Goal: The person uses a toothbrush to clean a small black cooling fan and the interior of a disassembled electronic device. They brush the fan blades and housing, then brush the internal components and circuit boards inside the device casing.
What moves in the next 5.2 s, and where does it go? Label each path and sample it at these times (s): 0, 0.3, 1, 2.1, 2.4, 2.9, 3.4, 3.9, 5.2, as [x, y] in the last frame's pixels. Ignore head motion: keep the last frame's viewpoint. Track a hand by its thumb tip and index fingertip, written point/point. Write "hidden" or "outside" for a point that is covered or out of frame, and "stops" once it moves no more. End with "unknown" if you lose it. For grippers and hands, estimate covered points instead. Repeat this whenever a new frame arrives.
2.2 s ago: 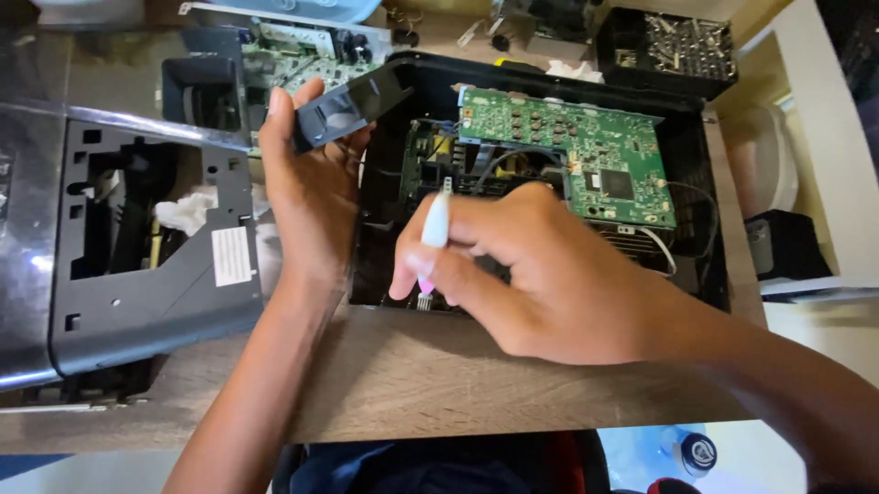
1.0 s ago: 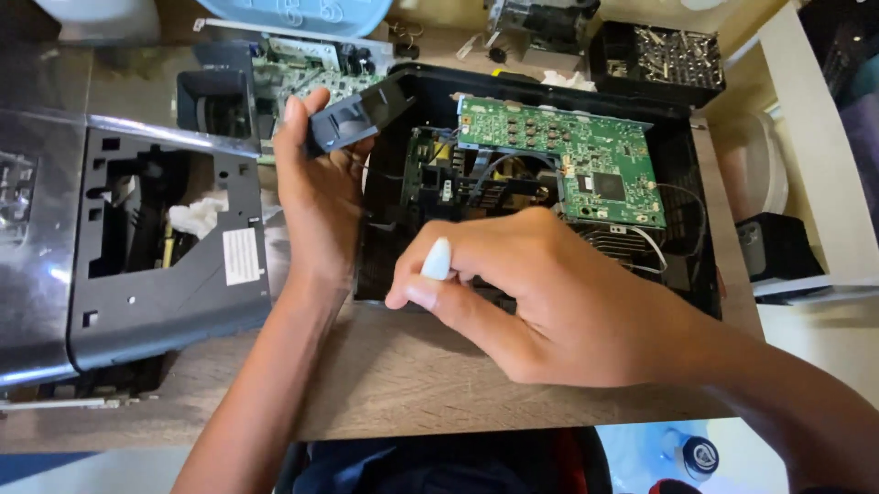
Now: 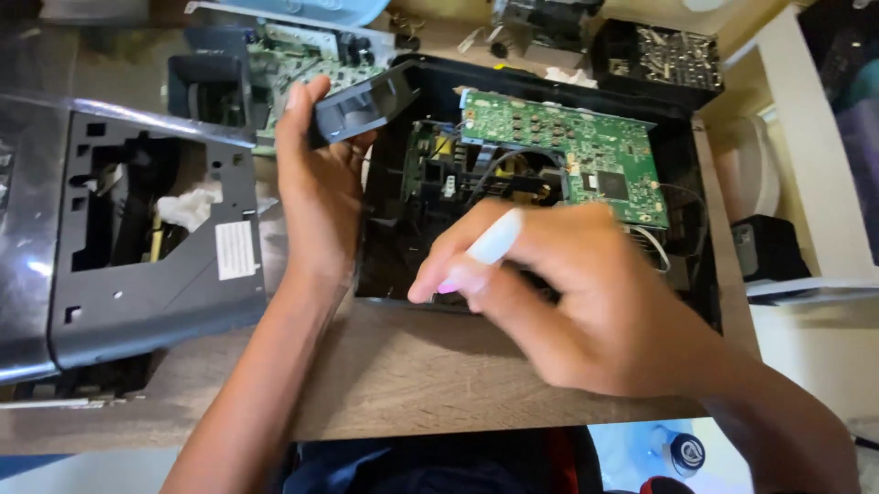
small black cooling fan: [364, 106] [369, 100] [372, 80] [397, 181] [389, 181] [392, 183] [391, 185] [395, 185] [397, 180]
pink and white toothbrush: [475, 257] [510, 263] [592, 218] [558, 241] [571, 258] [464, 246] [438, 250] [464, 252] [610, 239]
left hand: [300, 98]/[330, 80] [302, 95]/[337, 76] [371, 111]/[301, 24] [425, 231]/[344, 128] [419, 229]/[335, 131] [419, 233]/[335, 133] [418, 231]/[336, 135] [420, 234]/[336, 137] [419, 226]/[339, 135]
right hand: [463, 262]/[424, 292] [512, 252]/[464, 276] [615, 195]/[529, 232] [564, 233]/[529, 256] [580, 249]/[538, 267] [467, 247]/[442, 255] [437, 245]/[426, 263] [453, 251]/[438, 267] [623, 234]/[569, 241]

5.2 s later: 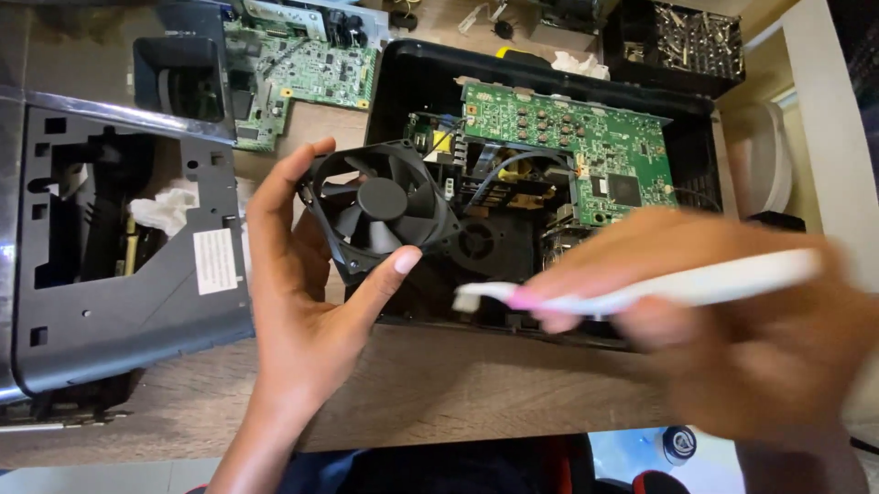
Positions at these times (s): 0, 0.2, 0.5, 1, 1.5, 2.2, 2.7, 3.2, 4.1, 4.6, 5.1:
pink and white toothbrush: [618, 294] [614, 303] [619, 306] [600, 297] [636, 286] [612, 328] [687, 362] [696, 355] [643, 388] [603, 398] [598, 398]
left hand: [406, 252]/[314, 154] [408, 251]/[317, 155] [406, 252]/[315, 154] [408, 252]/[317, 152] [412, 260]/[314, 154] [411, 277]/[305, 167] [412, 273]/[307, 165] [410, 271]/[308, 165] [409, 268]/[306, 162] [413, 258]/[316, 152] [416, 265]/[315, 159]
right hand: [634, 294]/[571, 288] [661, 299]/[600, 282] [644, 306]/[590, 294] [618, 289]/[560, 293] [679, 285]/[619, 295] [661, 366]/[630, 350] [816, 378]/[794, 350] [801, 361]/[800, 356] [745, 410]/[680, 382] [659, 478]/[649, 401] [660, 482]/[640, 424]

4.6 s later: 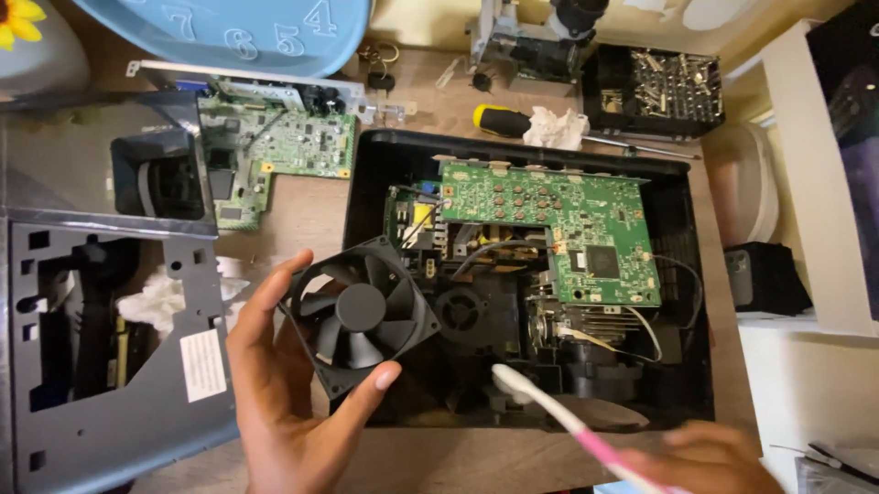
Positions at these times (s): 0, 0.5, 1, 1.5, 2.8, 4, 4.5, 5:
pink and white toothbrush: [593, 442] [585, 453] [665, 443] [661, 415] [736, 419] [685, 357] [663, 384] [587, 390]
left hand: [387, 365]/[283, 276] [391, 369]/[284, 279] [386, 371]/[280, 286] [392, 372]/[287, 283] [396, 375]/[292, 285] [376, 373]/[274, 286] [380, 375]/[275, 283] [372, 380]/[272, 286]
right hand: outside/[638, 445] outside/[626, 480] outside/[705, 455] [723, 466]/[694, 451] outside/[873, 441] [684, 382]/[678, 376] [647, 392]/[675, 412] [582, 390]/[600, 397]

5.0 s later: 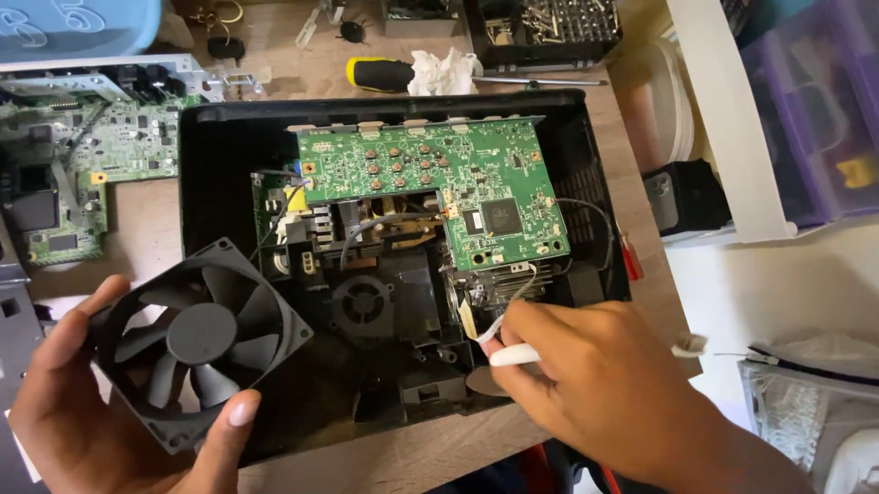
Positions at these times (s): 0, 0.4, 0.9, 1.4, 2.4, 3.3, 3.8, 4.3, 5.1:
small black cooling fan: [202, 338] [206, 338] [203, 338] [200, 340] [201, 339] [202, 337] [202, 338] [213, 342] [221, 345]
pink and white toothbrush: [505, 354] [588, 333] [501, 346] [567, 334] [497, 342] [517, 340] [787, 311] [713, 319] [660, 293]
left hand: [253, 399]/[73, 321] [257, 401]/[80, 316] [251, 391]/[80, 317] [254, 392]/[81, 317] [247, 392]/[77, 317] [251, 388]/[77, 321] [253, 392]/[78, 321] [263, 395]/[89, 320] [275, 404]/[97, 320]
right hand: [501, 354]/[519, 358] [565, 337]/[598, 363] [491, 340]/[531, 358] [557, 326]/[579, 345] [495, 349]/[529, 351] [509, 343]/[548, 359] [720, 309]/[670, 294] [859, 278]/[792, 289] [750, 243]/[683, 278]

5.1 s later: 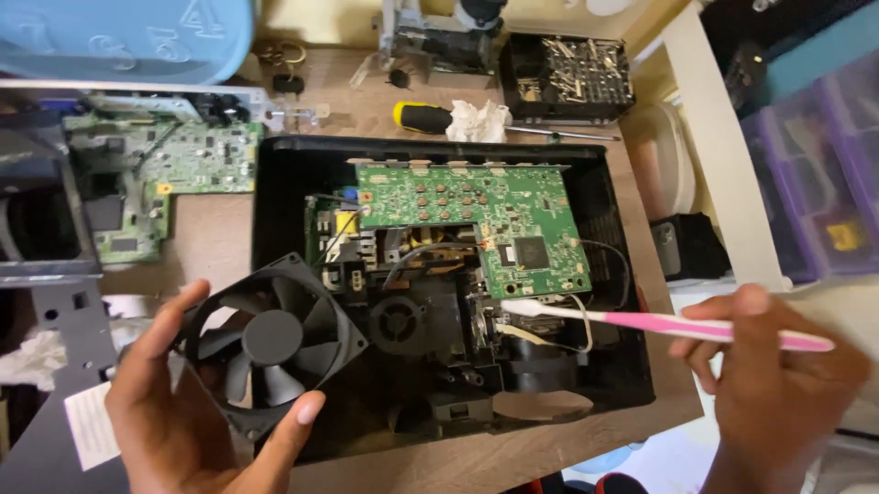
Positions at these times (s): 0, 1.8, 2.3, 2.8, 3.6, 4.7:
pink and white toothbrush: [666, 324] hidden [542, 344] [580, 363] [582, 362] [585, 369]
left hand: [313, 402]/[171, 309] [321, 386]/[176, 298] [315, 399]/[178, 306] [318, 401]/[188, 319] [319, 397]/[184, 314] [347, 452]/[221, 371]

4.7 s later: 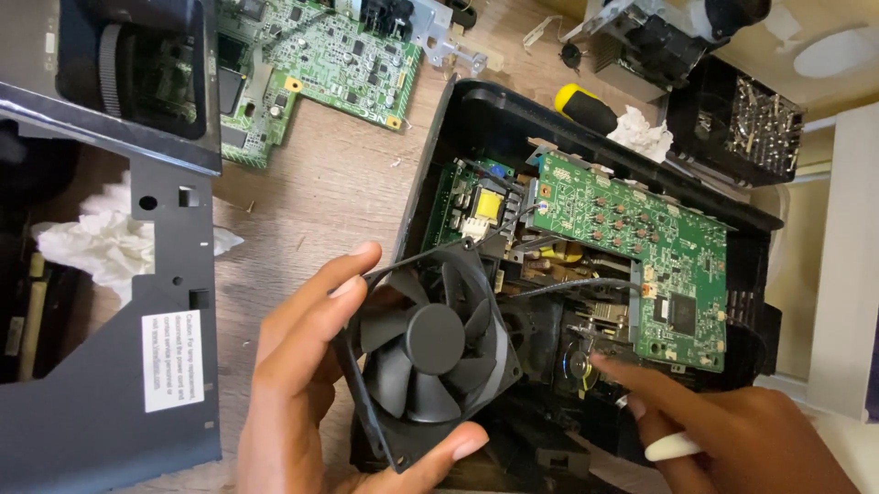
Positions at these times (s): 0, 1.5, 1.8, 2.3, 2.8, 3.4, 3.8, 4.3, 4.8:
small black cooling fan: [433, 343] [434, 351] [434, 351] [435, 350] [431, 360] [427, 364] stops
pink and white toothbrush: [663, 443] [662, 456] [654, 459] outside [758, 400] [716, 396] [742, 377] [684, 352] [675, 372]
left hand: outside/[376, 367] [473, 443]/[351, 287] [464, 436]/[346, 293] [455, 426]/[351, 291] [453, 434]/[356, 291] [455, 442]/[349, 297] [458, 447]/[358, 298] stops
right hand: [654, 426]/[593, 353] [649, 436]/[588, 379] [642, 431]/[598, 379] [713, 463]/[662, 386] [836, 405]/[774, 399] [780, 398]/[729, 377] [777, 375]/[740, 354] [726, 350]/[710, 346] [662, 363]/[673, 373]

